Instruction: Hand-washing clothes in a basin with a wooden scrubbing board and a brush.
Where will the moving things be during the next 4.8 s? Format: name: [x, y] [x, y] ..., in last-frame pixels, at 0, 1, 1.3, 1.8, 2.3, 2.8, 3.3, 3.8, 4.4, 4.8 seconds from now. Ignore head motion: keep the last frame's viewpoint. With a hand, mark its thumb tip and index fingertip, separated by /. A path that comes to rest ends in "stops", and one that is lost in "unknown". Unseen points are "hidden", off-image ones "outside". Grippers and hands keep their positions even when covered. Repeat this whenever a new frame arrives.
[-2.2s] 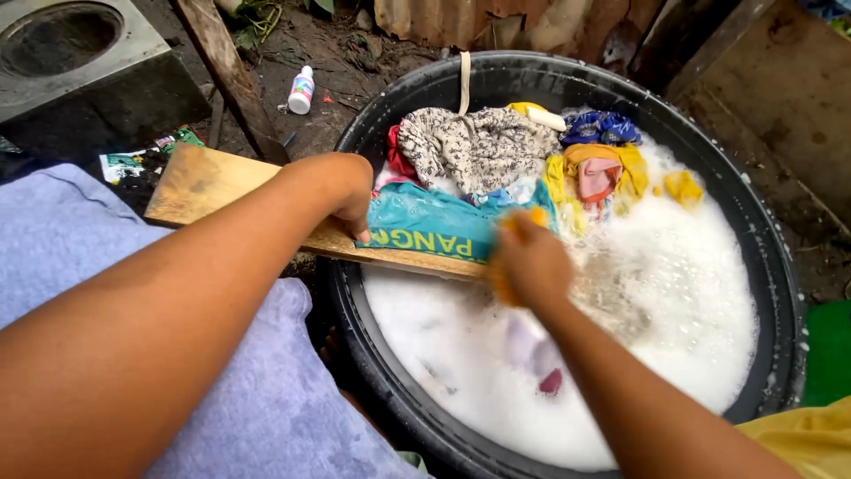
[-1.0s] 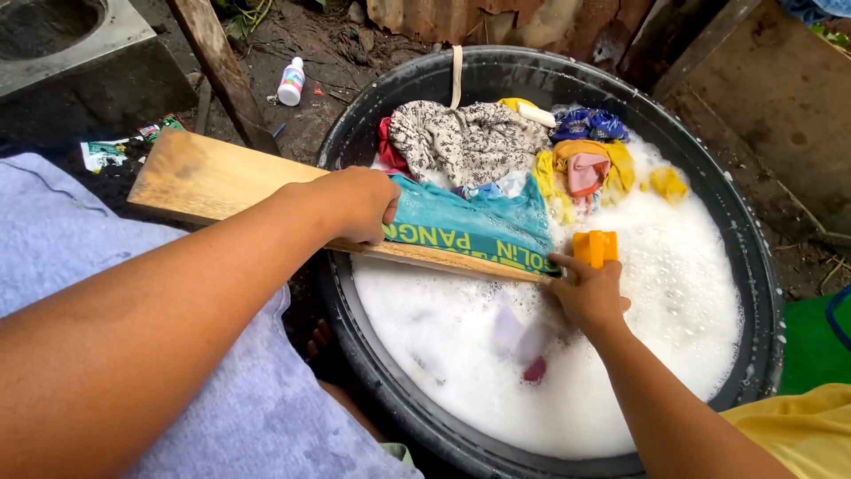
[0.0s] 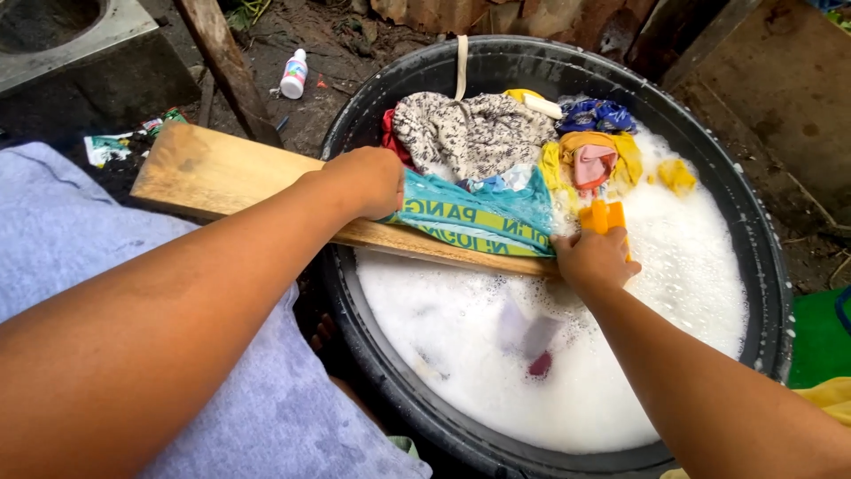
orange scrubbing brush: [602, 222] [414, 182] [586, 259] [611, 264] [557, 249] [502, 254] [474, 226] [458, 220] [382, 162] [525, 254]
teal underwear with lettered waistband: [475, 216] [489, 220] [464, 220] [472, 236] [448, 258] [405, 238] [426, 238] [427, 239] [489, 229] [406, 232]
left hand: [389, 200]/[388, 197] [372, 211]/[359, 205] [365, 221]/[355, 209] [399, 299]/[393, 288] [381, 218]/[369, 175] [264, 183]/[267, 168] [293, 198]/[283, 186] [299, 193]/[290, 185] [346, 183]/[320, 164] [268, 183]/[253, 160]
right hand: [559, 236]/[580, 243] [394, 200]/[403, 170] [566, 246]/[584, 232] [572, 277]/[591, 283] [526, 257]/[556, 219] [498, 239]/[508, 224] [471, 219]/[478, 204] [457, 221]/[456, 212] [381, 152]/[397, 120] [526, 239]/[542, 226]

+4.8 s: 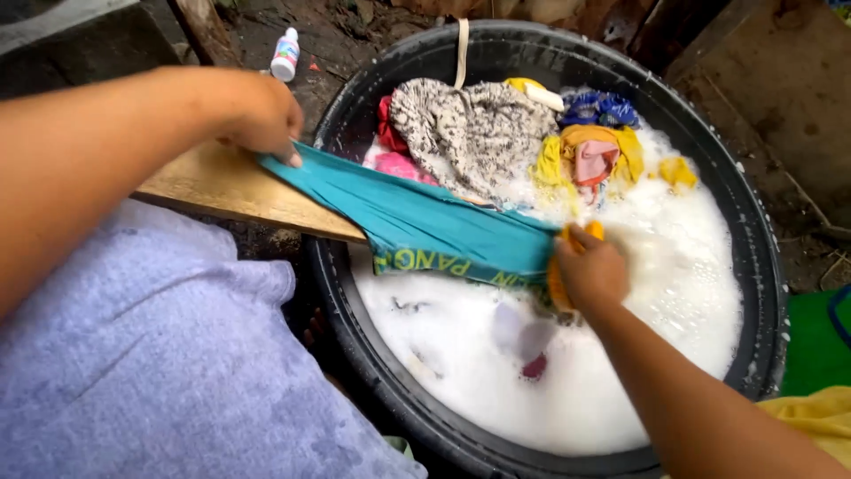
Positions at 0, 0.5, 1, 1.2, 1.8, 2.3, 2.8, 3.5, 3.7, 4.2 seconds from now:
orange scrubbing brush: [569, 263] [586, 288] [571, 238] [518, 192] [666, 278] [735, 311] stops
teal underwear with lettered waistband: [432, 226] [430, 214] [418, 219] [405, 217] [428, 216] [505, 247] [608, 113] [673, 156] [672, 160] [641, 217]
left hand: [296, 169]/[282, 144] [279, 111]/[255, 107] [245, 160]/[226, 142] [229, 161]/[209, 144] [471, 279]/[497, 224] [541, 211]/[528, 187] [508, 188]/[498, 197] [549, 156]/[560, 155] [559, 135]/[577, 145] [593, 298]/[584, 290]
right hand: [557, 241]/[574, 227] [556, 261]/[572, 244] [548, 214]/[565, 204] [491, 176]/[499, 160] [631, 250]/[654, 235] [562, 254]/[550, 235] [744, 34]/[674, 27] [774, 83]/[745, 85] [785, 83]/[755, 90] [738, 125]/[730, 117]

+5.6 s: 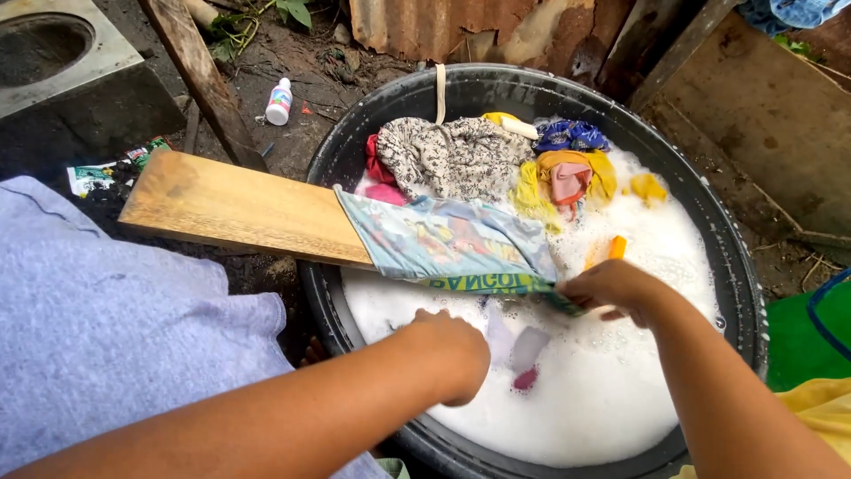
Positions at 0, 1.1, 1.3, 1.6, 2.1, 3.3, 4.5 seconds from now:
orange scrubbing brush: [608, 253] [421, 213] [447, 242] [439, 231] [445, 233] [369, 230] [535, 278]
teal underwear with lettered waistband: [459, 246] [491, 263] [486, 253] [490, 263] [501, 266] [463, 270] [419, 265]
left hand: [448, 375]/[459, 332] [343, 224]/[325, 219] [310, 226]/[293, 211] [325, 247]/[294, 223] [318, 253]/[290, 222] [249, 219]/[242, 197] [250, 230]/[235, 205]
right hand: [561, 288]/[566, 296] [394, 205]/[417, 163] [424, 258]/[433, 219] [417, 219]/[433, 208] [427, 229]/[438, 210] [359, 250]/[361, 215] [519, 260]/[529, 243]

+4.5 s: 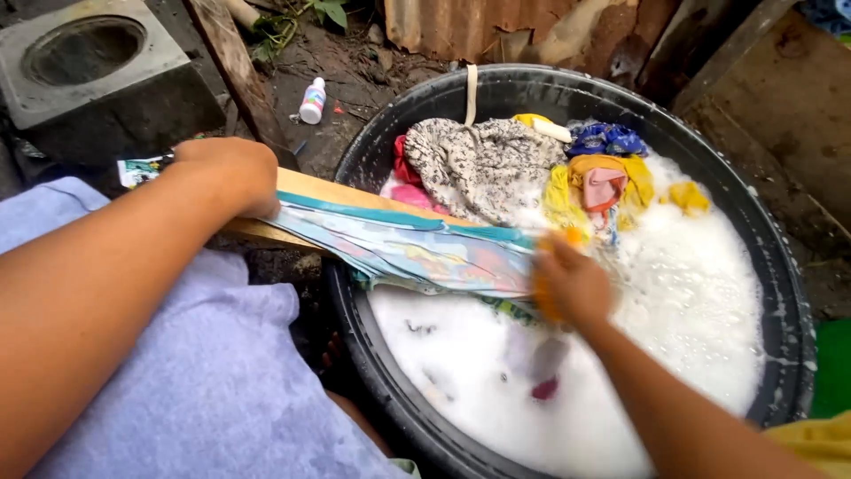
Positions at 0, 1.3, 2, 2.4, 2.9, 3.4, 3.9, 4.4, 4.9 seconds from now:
orange scrubbing brush: [552, 273] [432, 224] [391, 216] [395, 217] [433, 227] [643, 297] [473, 202] [454, 213] [682, 305]
teal underwear with lettered waistband: [432, 253] [494, 239] [481, 244] [496, 250] [512, 254] [528, 255] [537, 254] [516, 248] [539, 246]
left hand: [264, 209]/[250, 183] [316, 248]/[315, 229] [298, 238]/[283, 224] [298, 243]/[284, 224] [305, 240]/[293, 222] [464, 251]/[486, 228] [414, 199]/[396, 188] [346, 213]/[343, 206] [565, 293]/[559, 283]
right hand: [537, 253]/[549, 237] [419, 218]/[434, 183] [386, 229]/[393, 203] [380, 218]/[393, 191] [424, 222]/[435, 197] [640, 268]/[656, 264] [456, 191]/[469, 163] [445, 208]/[456, 188] [643, 233]/[652, 204]

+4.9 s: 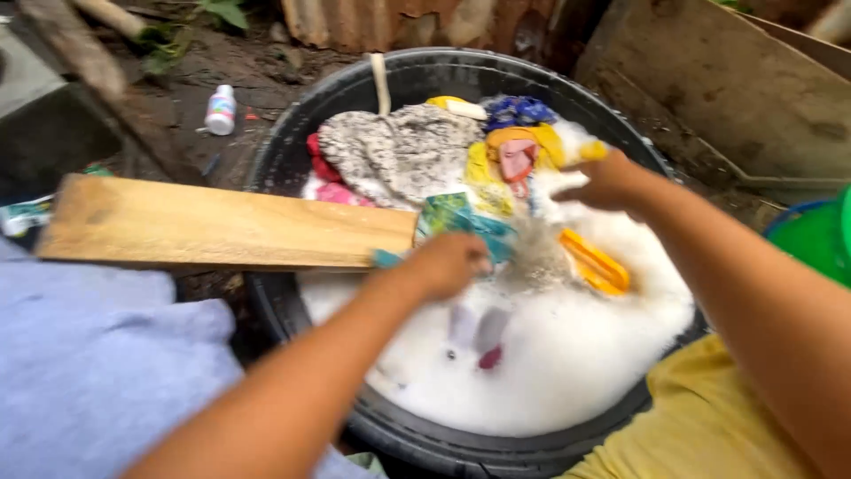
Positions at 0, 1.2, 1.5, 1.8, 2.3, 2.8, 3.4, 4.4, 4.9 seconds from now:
teal underwear with lettered waistband: [459, 230] [502, 150] [558, 98] [610, 125] [830, 142] hidden hidden hidden hidden
maroon cloth: [489, 358] [489, 358] [489, 358] [489, 358] [489, 358] [511, 293] [564, 136] [636, 251] [654, 250]
left hand: [488, 270]/[483, 261] [515, 112]/[551, 109] [581, 115]/[611, 109] [571, 140]/[591, 132] [615, 157]/[606, 175] [488, 361]/[483, 344] [594, 63]/[592, 73] [492, 382]/[473, 356] [530, 235]/[527, 248]
right hand: [550, 203]/[556, 175] [504, 167]/[534, 125] [529, 105]/[577, 97] [575, 69]/[597, 110] [823, 48]/[805, 114] outside/[848, 39] [533, 224]/[527, 217] [616, 211]/[608, 185] [572, 246]/[551, 206]

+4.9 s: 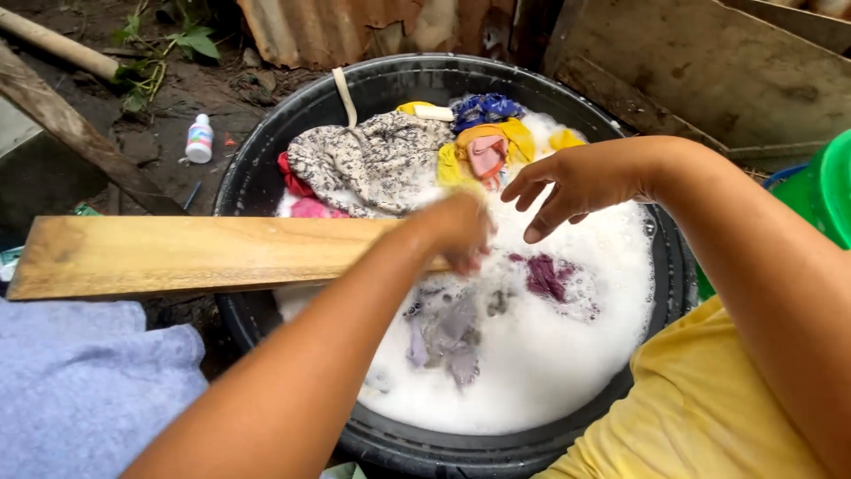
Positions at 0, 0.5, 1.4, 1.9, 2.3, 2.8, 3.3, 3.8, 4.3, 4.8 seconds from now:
grey-lilac garment: [449, 333] [465, 318] [470, 137] [442, 241] [447, 262] [437, 278] [502, 271] [541, 198] [516, 247] [462, 305]
left hand: [492, 233]/[491, 246] [477, 272]/[477, 270] [326, 15]/[336, 24] [400, 211]/[391, 189] [486, 366]/[472, 345] [396, 355]/[393, 339] [475, 184]/[539, 212] [501, 193]/[502, 162] [315, 206]/[312, 196] [315, 197]/[303, 203]
right hand: [521, 242]/[504, 203] [520, 282]/[487, 234] [605, 47]/[606, 40] [597, 64]/[597, 52] [555, 147]/[552, 129] [555, 150]/[555, 134] [536, 173]/[524, 156] [593, 71]/[591, 67] [530, 189]/[538, 154] [471, 320]/[453, 292]

